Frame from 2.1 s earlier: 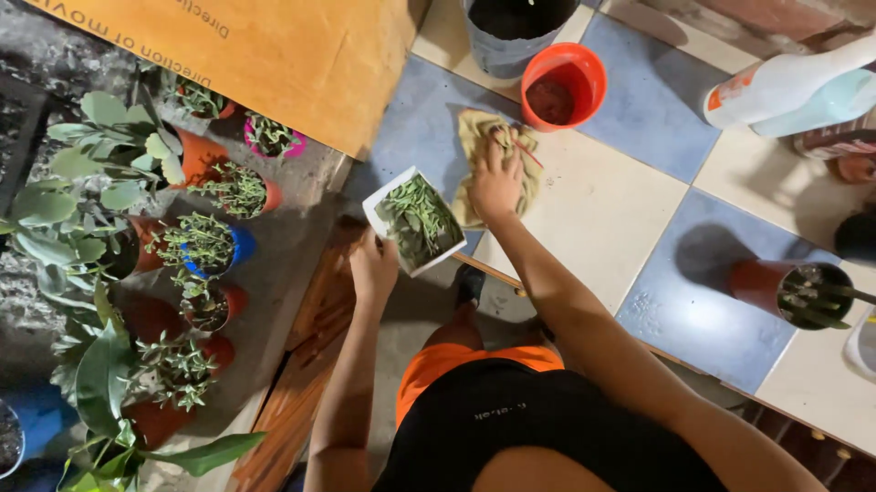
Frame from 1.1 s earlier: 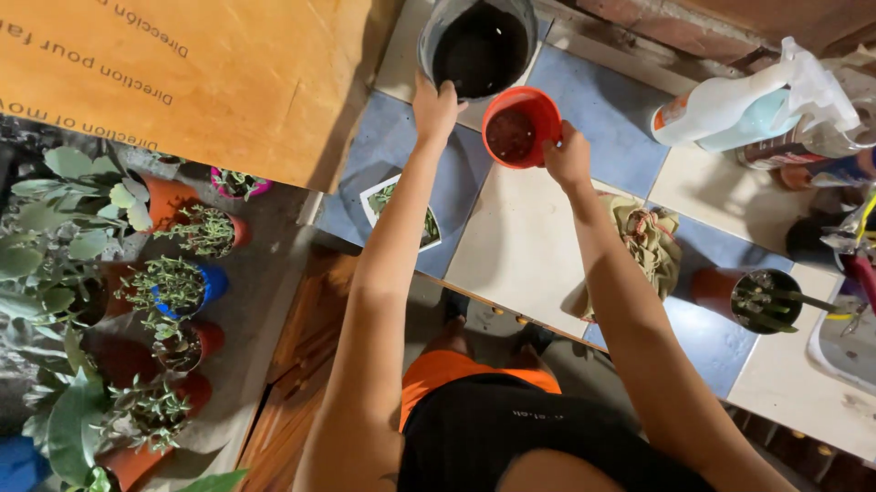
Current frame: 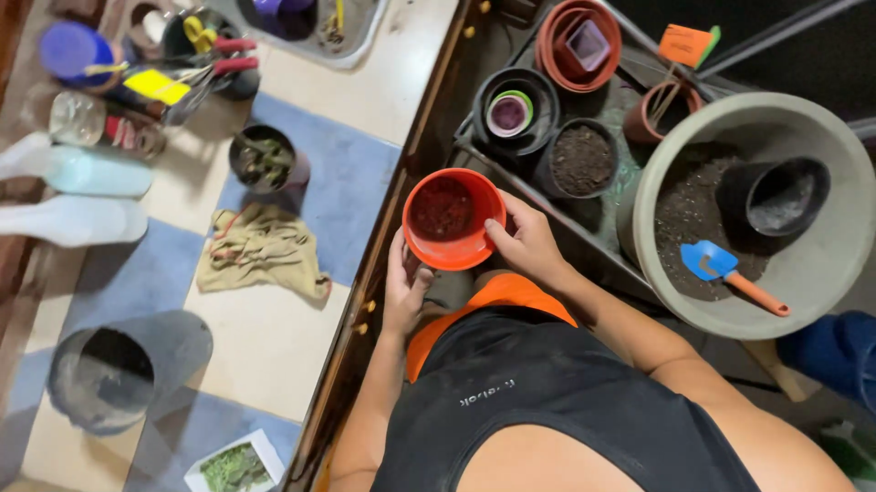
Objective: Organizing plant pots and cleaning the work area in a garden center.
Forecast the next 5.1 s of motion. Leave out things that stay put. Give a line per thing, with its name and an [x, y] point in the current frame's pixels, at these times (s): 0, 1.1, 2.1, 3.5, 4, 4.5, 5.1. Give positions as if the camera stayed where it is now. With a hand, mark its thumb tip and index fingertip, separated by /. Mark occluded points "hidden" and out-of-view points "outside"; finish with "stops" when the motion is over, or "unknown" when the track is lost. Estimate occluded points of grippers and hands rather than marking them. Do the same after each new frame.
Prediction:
beige cleaning cloth: [263, 253] [263, 253] [263, 253] [242, 373] [134, 435] [102, 362] [222, 286]
tall grey pot with ragged rim: [126, 369] [126, 369] [126, 369] [67, 466] outside [283, 484] outside
bright orange-red plastic pot: [453, 219] outside [584, 34] stops
nested small red and lilac square pots: [584, 44] [599, 33] [602, 31] hidden hidden hidden hidden
left hand: [430, 267]/[405, 216] outside outside outside outside outside outside
right hand: [487, 221]/[481, 189] [610, 48]/[610, 54] [617, 53]/[611, 60] [215, 397]/[204, 423] [115, 470]/[94, 467] [73, 386]/[50, 382] [202, 299]/[177, 312]

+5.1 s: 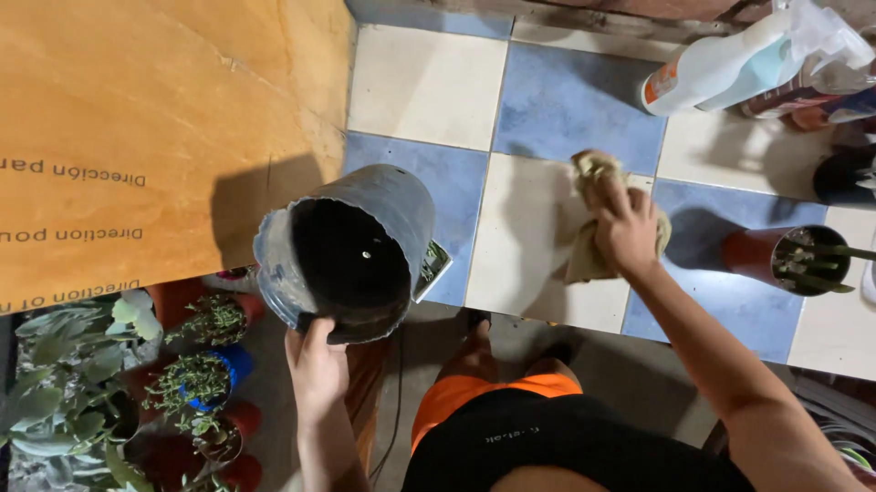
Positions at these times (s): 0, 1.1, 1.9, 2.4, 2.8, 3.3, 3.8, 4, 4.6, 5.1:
beige cleaning cloth: [612, 221] [528, 143] [575, 108] [624, 213] [642, 262] stops
tall grey pot with ragged rim: [346, 254] [375, 268] [396, 277] [531, 186] [581, 146] [569, 152] [644, 338] [718, 461] outside outside
left hand: [330, 346]/[332, 321] [356, 332]/[358, 330] [370, 350]/[368, 335] [484, 224]/[468, 202] [553, 177]/[533, 168] [484, 362]/[488, 361] [519, 345]/[509, 316] [636, 386]/[619, 349] outside outside
right hand: [605, 212]/[588, 190] [520, 134]/[524, 108] [596, 82]/[603, 67] [641, 204]/[656, 174] [640, 253]/[656, 219] [597, 181]/[598, 184] [673, 362]/[670, 349] [711, 474]/[711, 473] outside outside

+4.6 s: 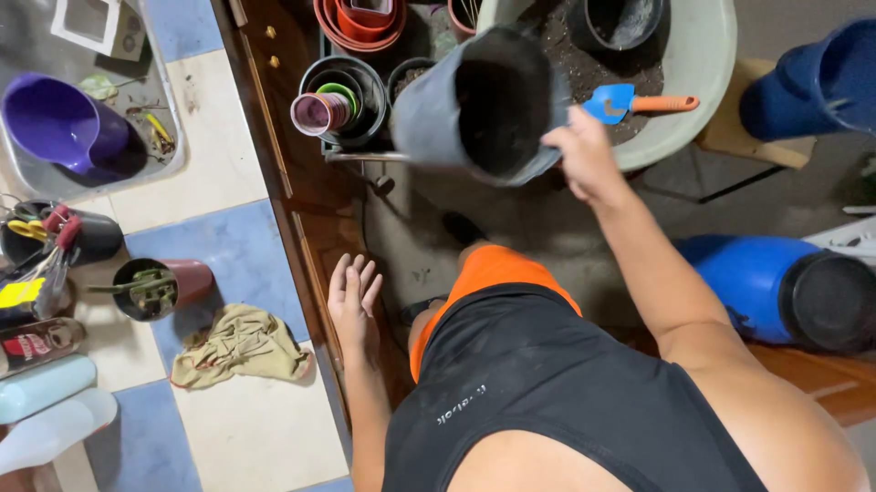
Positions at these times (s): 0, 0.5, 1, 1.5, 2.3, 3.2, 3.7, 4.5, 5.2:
tall grey pot with ragged rim: [482, 107] outside outside [554, 52] [559, 77] outside outside [421, 124] [432, 105]
dark pot filled with soil: [408, 82] [408, 82] [408, 82] [408, 82] [408, 82] [428, 90] [438, 94] [434, 33] [434, 38]
left hand: [351, 268]/[346, 256] [420, 195]/[418, 190] [424, 180]/[419, 180] [463, 152]/[450, 147] [528, 103]/[530, 105] outside outside [411, 173]/[416, 172] [443, 149]/[431, 129]
right hand: [551, 139]/[545, 117] [709, 35]/[741, 33] [681, 36]/[706, 24] [580, 42]/[595, 35] [624, 39]/[651, 51] [428, 128]/[428, 133] [435, 126]/[436, 113] [437, 47]/[444, 58] [643, 27]/[649, 47]

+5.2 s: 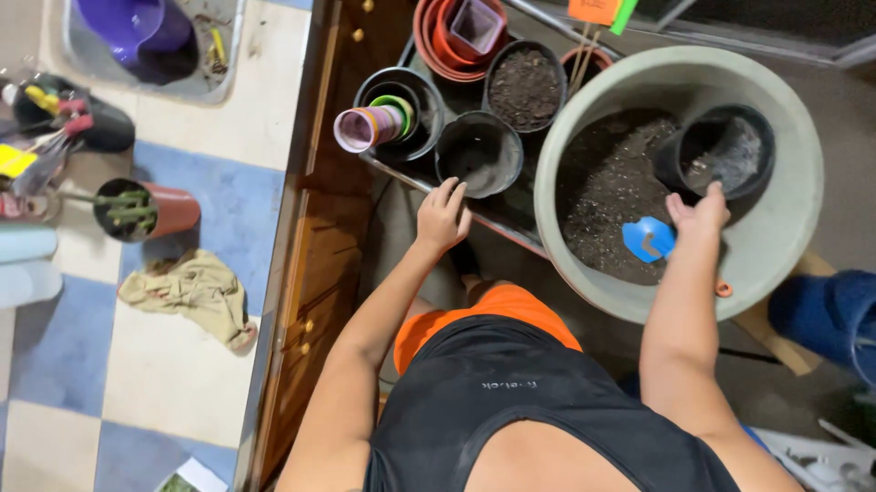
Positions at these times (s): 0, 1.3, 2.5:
black plastic pot: [717, 154] [502, 61] [372, 102]
stack of small colourful pots: [372, 124] [355, 110] [385, 80]
left hand: [466, 205]/[464, 183] [388, 131]/[381, 125] [361, 132]/[345, 105]
right hand: [719, 178]/[715, 196] [558, 64]/[561, 72] [534, 143]/[532, 137]

